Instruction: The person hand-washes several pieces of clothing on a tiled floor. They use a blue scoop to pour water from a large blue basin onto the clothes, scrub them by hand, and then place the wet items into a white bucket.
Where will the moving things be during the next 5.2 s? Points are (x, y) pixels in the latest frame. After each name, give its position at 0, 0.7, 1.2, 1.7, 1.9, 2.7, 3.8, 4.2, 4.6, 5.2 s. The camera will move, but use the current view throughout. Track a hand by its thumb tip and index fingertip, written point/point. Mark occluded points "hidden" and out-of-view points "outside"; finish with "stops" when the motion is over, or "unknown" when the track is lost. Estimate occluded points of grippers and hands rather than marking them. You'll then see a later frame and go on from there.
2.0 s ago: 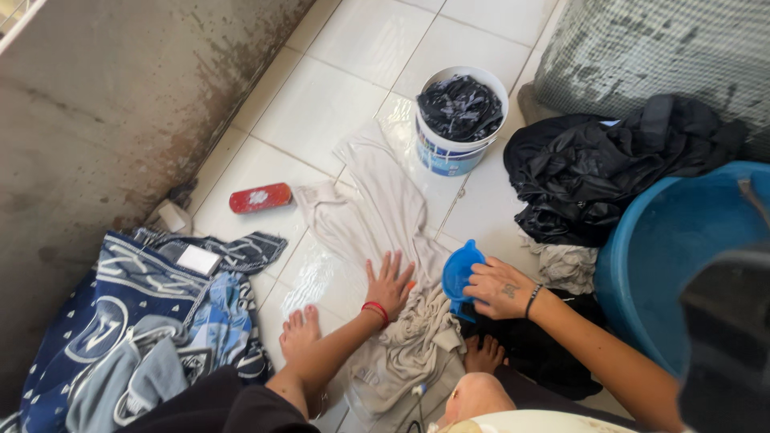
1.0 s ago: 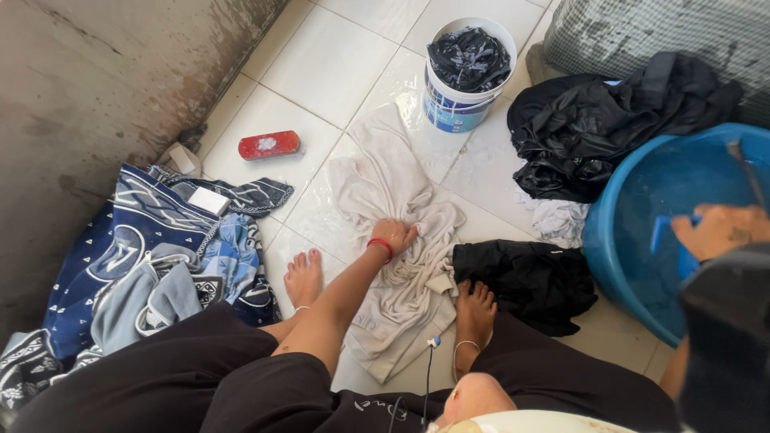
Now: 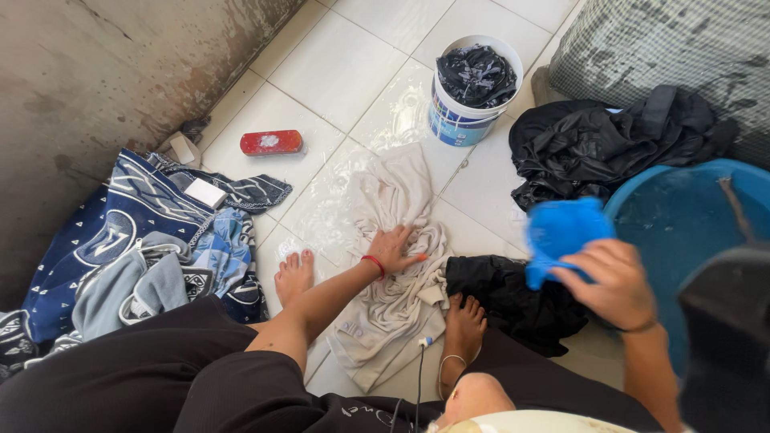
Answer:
blue plastic scoop: (568, 236) (442, 275) (497, 171) stops
off-white garment: (391, 265) (392, 268) (392, 264) (403, 293) (402, 292) (442, 272) (710, 222) (738, 245) (738, 249) (750, 246)
left hand: (423, 253)/(412, 228) (407, 238)/(400, 225) (378, 210)/(371, 193) (406, 317)/(396, 267) (397, 319)/(397, 279) (433, 272)/(446, 245) (658, 270)/(633, 243) (628, 266)/(620, 249) (638, 256)/(634, 255) (642, 271)/(640, 260)
right hand: (559, 279)/(570, 269) (415, 256)/(415, 237) (441, 204)/(444, 197) (421, 308)/(400, 257) (410, 304)/(399, 257) (458, 278)/(456, 252) (749, 162)/outside (713, 193)/(706, 178) (683, 308)/(699, 291) (647, 303)/(663, 294)

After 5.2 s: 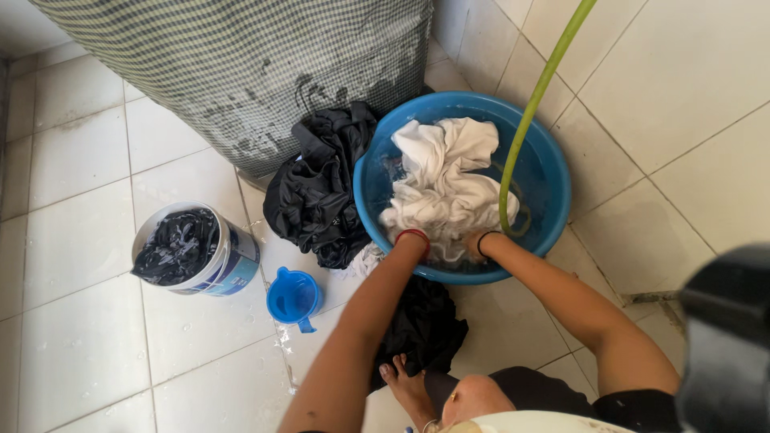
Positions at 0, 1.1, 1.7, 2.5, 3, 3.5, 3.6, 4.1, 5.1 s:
off-white garment: (445, 186) (441, 192) (456, 177) (454, 189) (448, 177) (448, 180) (446, 183) (365, 273) (179, 230)
left hand: (429, 258)/(424, 249) (357, 225)/(367, 199) (428, 248)/(441, 205) (378, 206)/(384, 135) (413, 254)/(417, 206) (419, 245)/(404, 202) (407, 243)/(393, 204) (244, 368)/(233, 343) (180, 238)/(63, 227)
right hand: (457, 267)/(460, 247) (513, 214)/(520, 202) (457, 240)/(452, 222) (522, 163)/(519, 140) (436, 241)/(433, 215) (427, 224)/(415, 196) (403, 227)/(386, 190) (405, 310)/(367, 239) unknown

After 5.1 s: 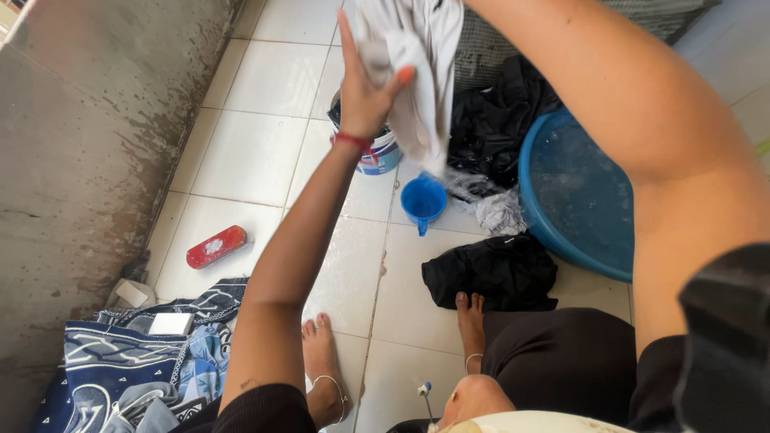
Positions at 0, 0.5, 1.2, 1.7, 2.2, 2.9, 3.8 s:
blue plastic scoop: (423, 200) (423, 200) (423, 200) (423, 200) (423, 200) (423, 200) (415, 186)
off-white garment: (411, 66) (351, 40) (365, 80) (347, 72) (339, 87) (349, 103) (349, 103)
small black garment: (491, 273) (491, 273) (491, 273) (491, 273) (491, 273) (491, 273) (341, 275)
left hand: (410, 73)/(339, 17) (365, 61)/(310, 24) (371, 108)/(343, 73) (357, 98)/(336, 84) (323, 174)/(309, 167) (367, 254)/(361, 248) (297, 284)/(273, 279)

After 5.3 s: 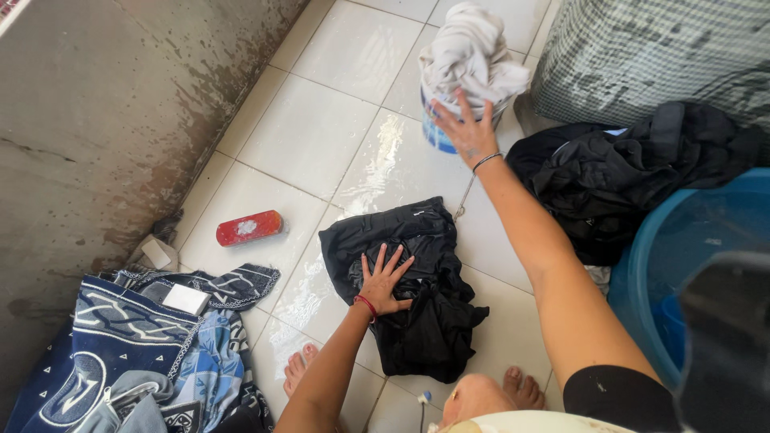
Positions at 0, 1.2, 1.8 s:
small black garment: (407, 286) (420, 306) (371, 155)
white bucket with blue label: (455, 118) (507, 381) (507, 381)
left hand: (411, 305)/(412, 256) (387, 357)/(373, 336) (265, 289)/(257, 278)
right hand: (463, 125)/(434, 112) (445, 357)/(452, 313) (467, 229)/(491, 203)

